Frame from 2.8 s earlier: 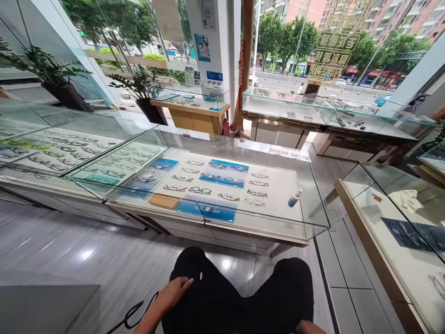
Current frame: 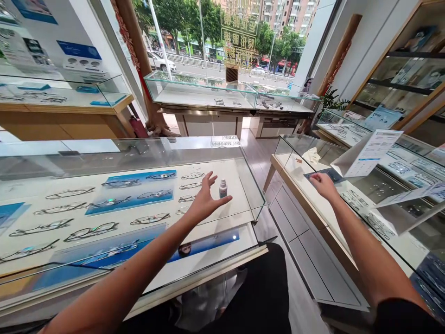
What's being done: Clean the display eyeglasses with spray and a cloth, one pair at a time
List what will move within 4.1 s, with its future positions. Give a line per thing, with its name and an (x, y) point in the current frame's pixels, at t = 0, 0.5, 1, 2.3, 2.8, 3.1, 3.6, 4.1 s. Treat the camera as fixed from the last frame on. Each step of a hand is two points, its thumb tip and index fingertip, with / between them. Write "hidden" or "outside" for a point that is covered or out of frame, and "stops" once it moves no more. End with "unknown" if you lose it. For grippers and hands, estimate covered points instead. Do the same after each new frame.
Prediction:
small spray bottle: (223, 189) (186, 183) (83, 177) outside (11, 232) (26, 229) (14, 233) outside
cream cleaning cloth: (312, 156) hidden hidden (83, 225) stops
clear-framed eyeglasses: (185, 211) (185, 211) (185, 211) (185, 211) (185, 211) (185, 211) (184, 213) (159, 268)
left hand: (230, 197)/(213, 172) (200, 183)/(196, 184) (110, 179)/(105, 181) (31, 226)/(5, 238) unknown

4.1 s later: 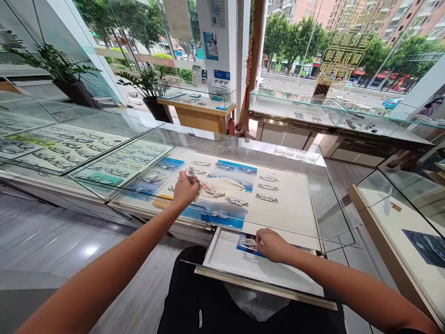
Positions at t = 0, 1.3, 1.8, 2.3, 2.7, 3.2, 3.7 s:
clear-framed eyeglasses: (250, 243) (283, 209) stops
black-framed eyeglasses: (267, 198) (267, 198) (267, 198) (264, 213) (260, 229) (277, 192) (278, 196)
right hand: (261, 246)/(258, 246) (284, 216)/(279, 212) unknown

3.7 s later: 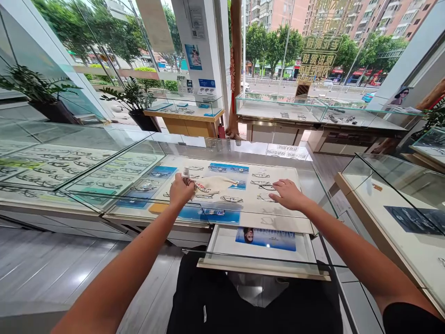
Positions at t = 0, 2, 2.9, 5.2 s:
dark thin-framed eyeglasses: hidden (257, 196) (267, 174) (272, 179)
right hand: (270, 194)/(271, 188) (253, 208)/(255, 196) (265, 183)/(269, 174) (253, 178)/(257, 172)

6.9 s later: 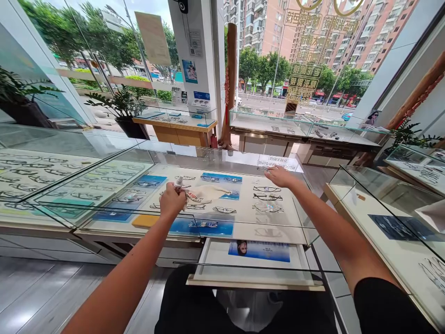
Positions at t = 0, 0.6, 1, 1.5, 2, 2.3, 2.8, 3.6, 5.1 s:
small spray bottle: (178, 186) (178, 187) (162, 183) (148, 182) (184, 188) (183, 190) (180, 189) (179, 187) (177, 187)
cream cleaning cloth: (207, 195) (207, 195) (184, 191) (167, 195) (152, 196) stops
thin metal-framed eyeglasses: (271, 172) (265, 181) stops
eyeglasses with labeled lenses: (205, 224) (205, 224) (205, 224) (205, 224) (205, 224) (205, 224) (207, 220) (212, 211) (224, 210)
left hand: (183, 190)/(178, 186) (182, 191)/(178, 187) (165, 190)/(158, 186) (158, 184)/(152, 184) (192, 191)/(188, 193) (190, 191)/(186, 196) (186, 188)/(183, 194) stops
right hand: (265, 173)/(265, 172) (260, 182)/(263, 182) (267, 246)/(259, 230) (286, 262)/(278, 256) (222, 239)/(219, 239) (209, 234)/(206, 231) unknown

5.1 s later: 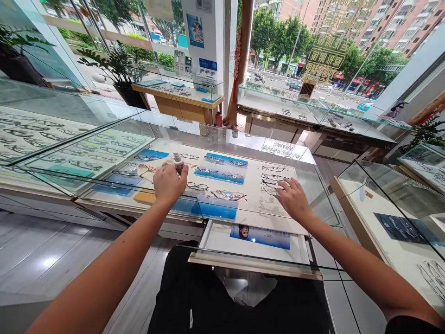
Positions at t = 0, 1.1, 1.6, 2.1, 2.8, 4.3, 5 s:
clear-framed eyeglasses: (274, 189) (275, 178) stops
black-framed eyeglasses: (274, 182) (275, 172) stops
dark wire-framed eyeglasses: hidden hidden hidden (235, 195) hidden (242, 179) (238, 175)
right hand: (278, 194)/(276, 193) (277, 181)/(275, 181) (248, 214)/(243, 214) (228, 202)/(227, 199) unknown

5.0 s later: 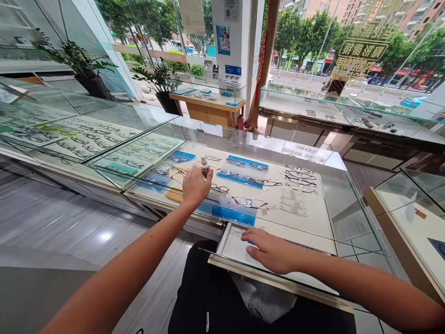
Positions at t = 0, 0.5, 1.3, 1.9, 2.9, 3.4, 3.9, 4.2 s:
slim rimless eyeglasses: hidden (254, 182) (254, 219) (268, 200) (263, 171) stops
right hand: (248, 246)/(241, 240) (247, 193)/(250, 182) (241, 217)/(242, 202) (255, 230)/(254, 199) (257, 178)/(264, 172) (258, 176)/(265, 168) (259, 180)/(266, 173) (260, 178)/(265, 173)

